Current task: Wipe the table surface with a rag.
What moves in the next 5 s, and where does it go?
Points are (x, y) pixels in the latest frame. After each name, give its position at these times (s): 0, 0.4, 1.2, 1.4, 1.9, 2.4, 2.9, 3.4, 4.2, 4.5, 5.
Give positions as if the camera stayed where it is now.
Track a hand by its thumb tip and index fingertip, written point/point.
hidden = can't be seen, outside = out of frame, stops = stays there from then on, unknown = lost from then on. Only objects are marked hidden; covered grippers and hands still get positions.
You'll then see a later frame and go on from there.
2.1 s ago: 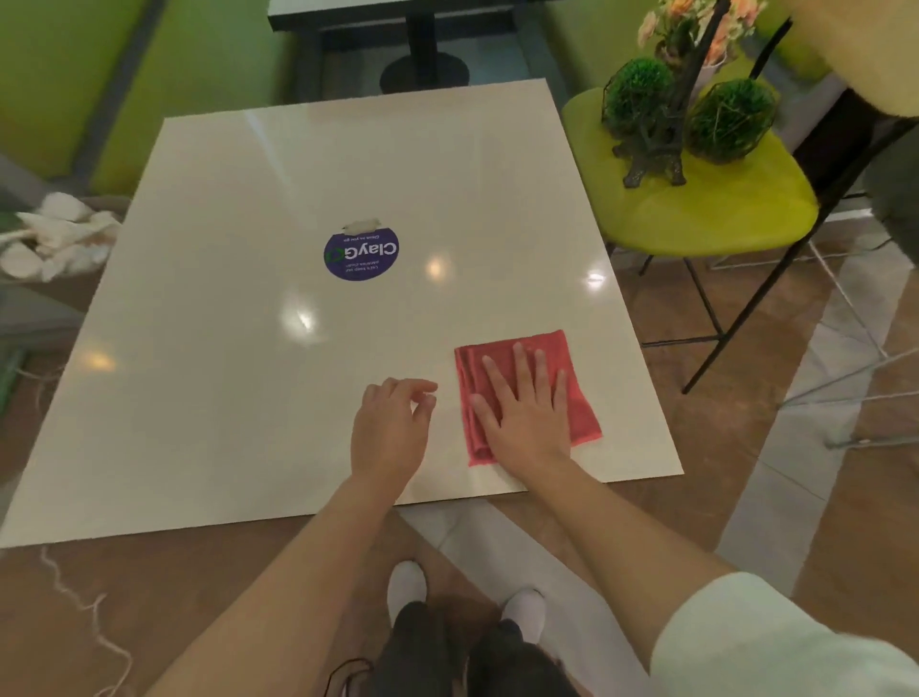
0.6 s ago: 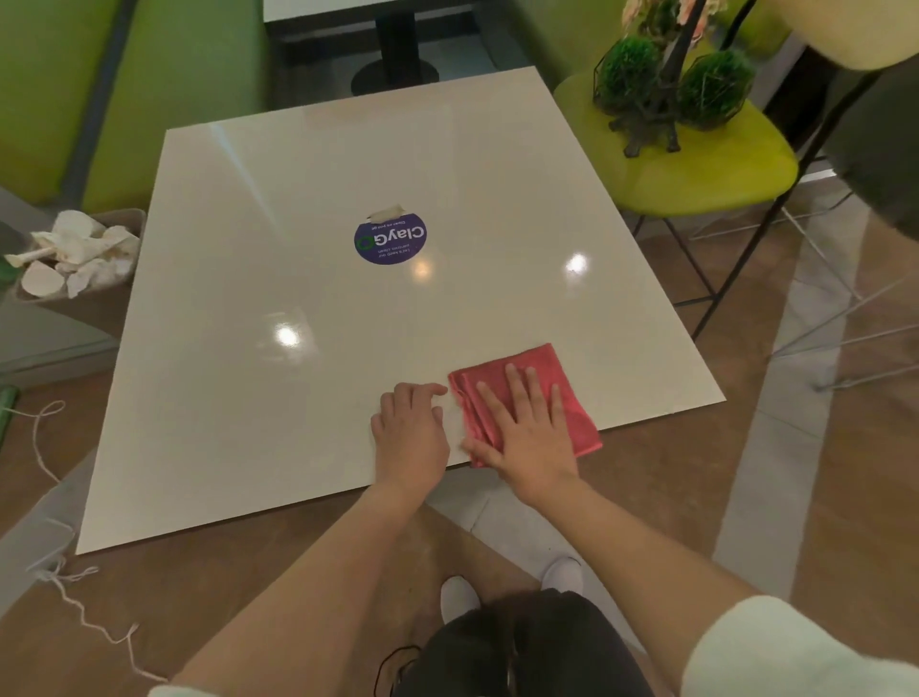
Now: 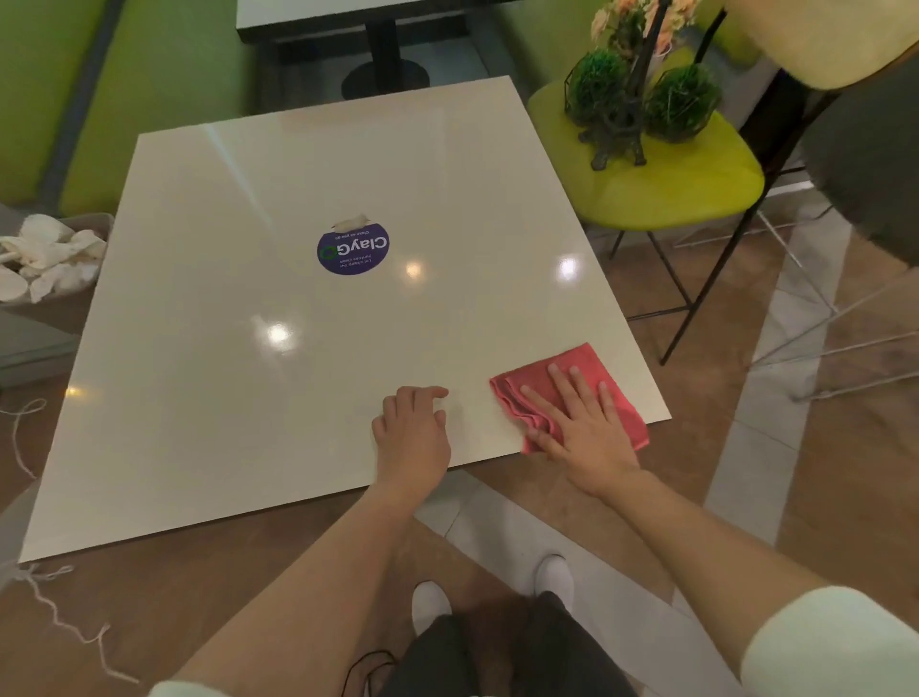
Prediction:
pink-red cleaning rag: (569, 402) (590, 377) (588, 339) (565, 356) (565, 289) (569, 262) (527, 281) (532, 258) (538, 249) (534, 238) (434, 269)
left hand: (433, 411)/(437, 388) (477, 393)/(471, 361) (479, 376)/(472, 347) (478, 368)/(471, 341) (480, 311)/(477, 286) (498, 263)/(499, 244) (480, 244)/(484, 228) (559, 259)/(518, 257) (574, 253)/(519, 246) (553, 245)/(511, 217) (449, 273)/(406, 263)
right hand: (533, 425)/(527, 384) (557, 390)/(550, 351) (561, 338)/(553, 307) (529, 365)/(522, 329) (532, 285)/(531, 259) (543, 262)/(543, 235) (492, 290)/(485, 269) (586, 240)/(578, 226) (583, 213)/(579, 219) (576, 227)/(578, 214) (513, 260)/(503, 247)

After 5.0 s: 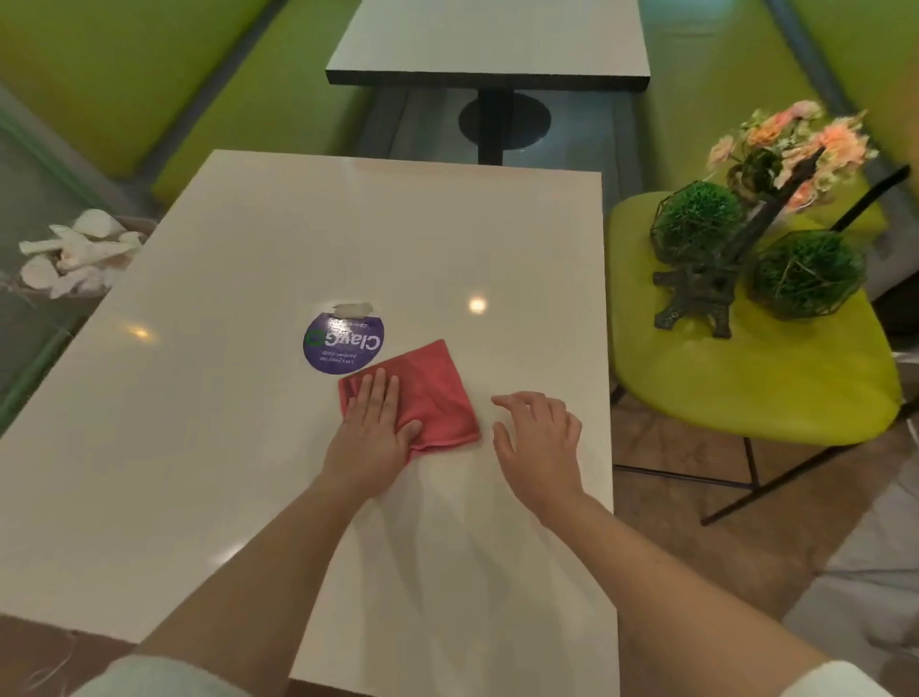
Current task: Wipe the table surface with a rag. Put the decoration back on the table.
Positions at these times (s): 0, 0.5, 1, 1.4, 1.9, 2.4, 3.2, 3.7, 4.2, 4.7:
pink-red cleaning rag: (411, 401) (364, 377) (344, 351) (351, 377) (355, 394) (421, 428) (820, 425) (863, 411) (829, 366) (810, 366)
left hand: (418, 420)/(388, 377) (388, 391)/(359, 354) (368, 369)/(336, 321) (373, 390)/(356, 354) (336, 388)/(310, 382) (403, 395)/(394, 392) (795, 370)/(776, 370) (821, 380)/(804, 372) (785, 344)/(772, 339) (745, 300)/(715, 303)
right hand: (501, 427)/(497, 403) (419, 410)/(417, 386) (409, 394)/(404, 374) (401, 369)/(411, 355) (408, 407)/(418, 388) (458, 454)/(465, 437) (863, 431)/(870, 427) (914, 427)/(898, 402) (869, 383)/(863, 356) (835, 339)/(828, 326)

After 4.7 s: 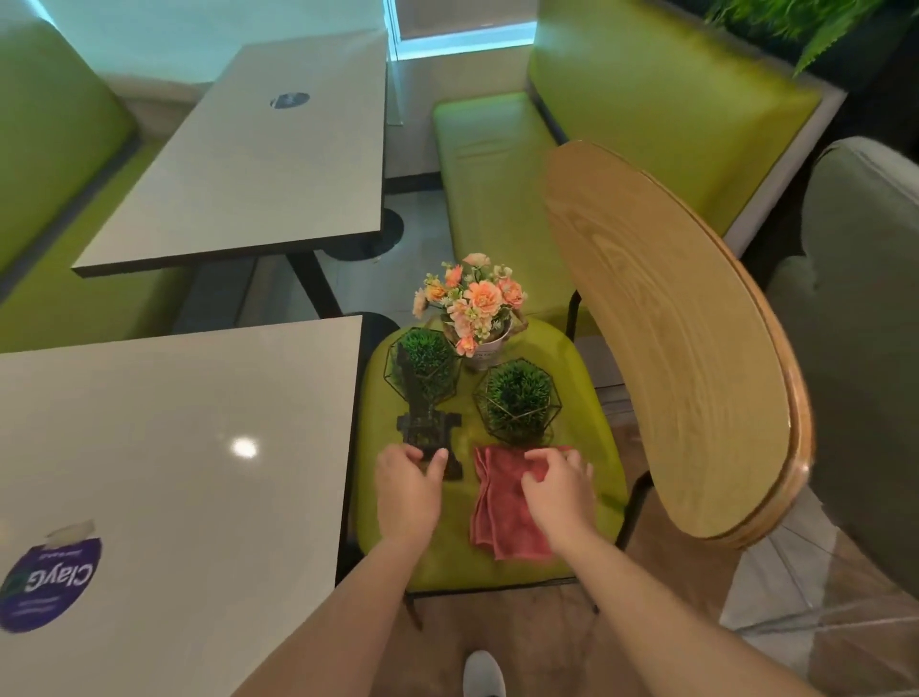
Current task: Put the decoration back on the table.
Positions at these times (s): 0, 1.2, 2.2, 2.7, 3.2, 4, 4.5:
black Eiffel Tower model: (427, 427) (329, 600) outside outside outside outside outside
left hand: (442, 448)/(419, 455) (301, 590)/(299, 577) outside outside outside outside outside
right hand: (529, 468)/(528, 453) (356, 628)/(372, 580) outside outside outside outside outside

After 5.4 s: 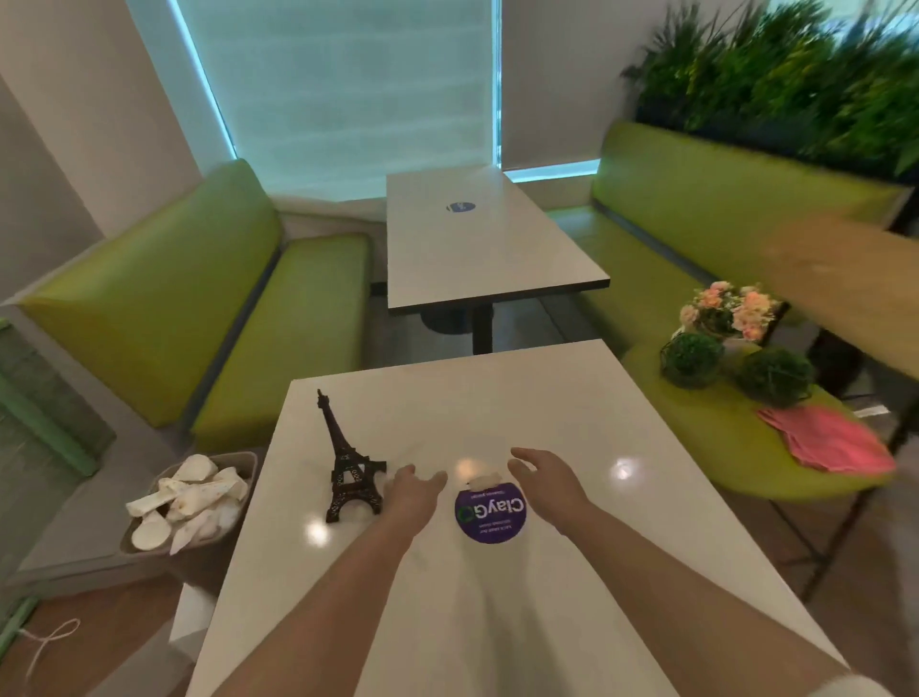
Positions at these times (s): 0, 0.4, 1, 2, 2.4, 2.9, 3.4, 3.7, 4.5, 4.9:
green moss ball in wire frame: (691, 359) (691, 359) (691, 359) (687, 358) (684, 360) (675, 373) (572, 434) (499, 463) (432, 459) (428, 454)
green moss ball in wire frame: (777, 377) (777, 377) (777, 377) (776, 370) (774, 371) (749, 382) (651, 443) (582, 464) (508, 449) (494, 445)
left hand: (442, 471)/(409, 467) (687, 429)/(633, 420) (780, 375)/(733, 368) (731, 357)/(669, 339) (728, 354)/(668, 346) (715, 364)/(652, 354) (607, 429)/(539, 416) (527, 457)/(461, 445) (453, 455)/(387, 449) (448, 450)/(382, 448)
right hand: (513, 458)/(511, 447) (725, 451)/(715, 433) (837, 406)/(828, 396) (764, 371)/(806, 347) (763, 372)/(802, 347) (747, 383)/(772, 348) (650, 450)/(668, 400) (574, 474)/(598, 420) (500, 467)/(520, 410) (485, 461)/(505, 407)

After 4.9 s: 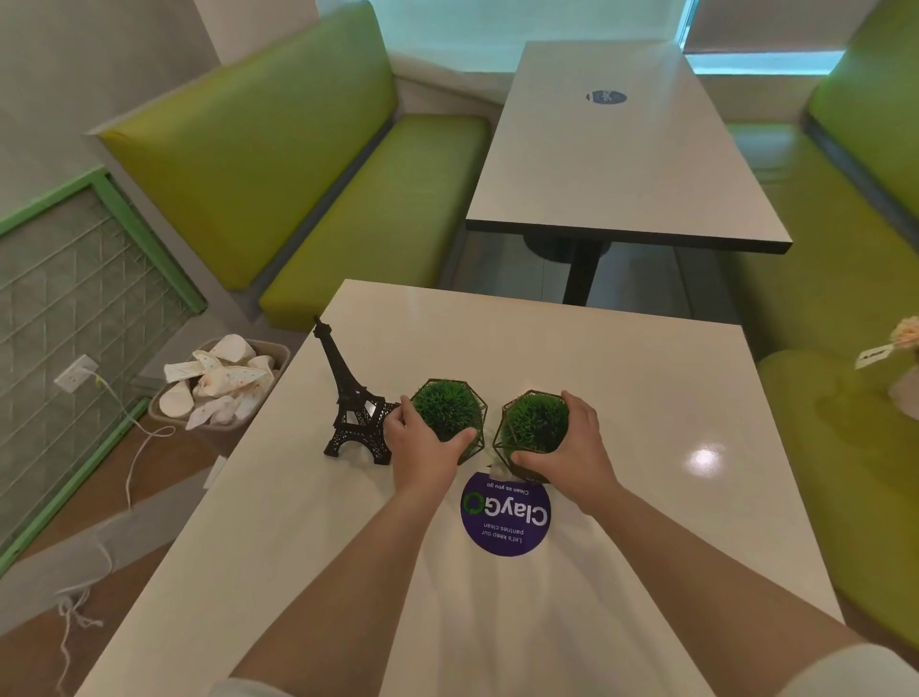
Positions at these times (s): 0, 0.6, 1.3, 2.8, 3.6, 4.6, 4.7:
small pot of peach flowers: (905, 362) (905, 362) (905, 362) (905, 362) outside (865, 367) (832, 369)
left hand: (472, 425)/(397, 395) (470, 424)/(398, 393) (462, 430)/(396, 410) (891, 414)/(845, 390) outside/(911, 374) outside/(904, 371) (910, 404)/(859, 371)
right hand: (511, 455)/(563, 392) (508, 452)/(553, 386) (501, 442)/(565, 399) outside outside outside outside

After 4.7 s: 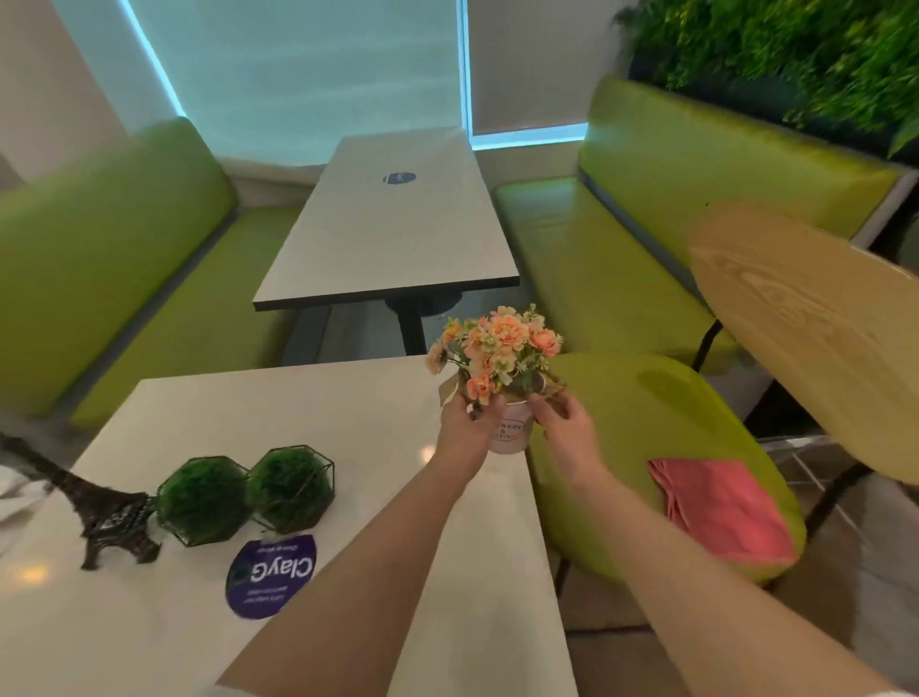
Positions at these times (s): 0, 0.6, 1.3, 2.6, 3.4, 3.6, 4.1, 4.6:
green moss ball in wire frame: (204, 500) (204, 500) (204, 500) (204, 500) (200, 495) (200, 494) (183, 495) (181, 498)
green moss ball in wire frame: (290, 489) (290, 489) (290, 489) (290, 489) (280, 487) (278, 487) (263, 488) (256, 488)
small pot of peach flowers: (498, 375) (296, 400) (240, 385) (239, 417) (221, 415) stops
left hand: (508, 393)/(489, 375) (258, 428)/(242, 406) (226, 409)/(212, 393) (240, 444)/(219, 429) (225, 483)/(184, 449) (227, 482)/(184, 446) (212, 485)/(169, 447) (194, 503)/(167, 462)
right hand: (531, 398)/(535, 389) (294, 427)/(319, 411) (238, 397)/(253, 389) (267, 431)/(286, 435) (243, 484)/(313, 446) (244, 482)/(314, 445) (255, 483)/(304, 451) (262, 508)/(276, 471)

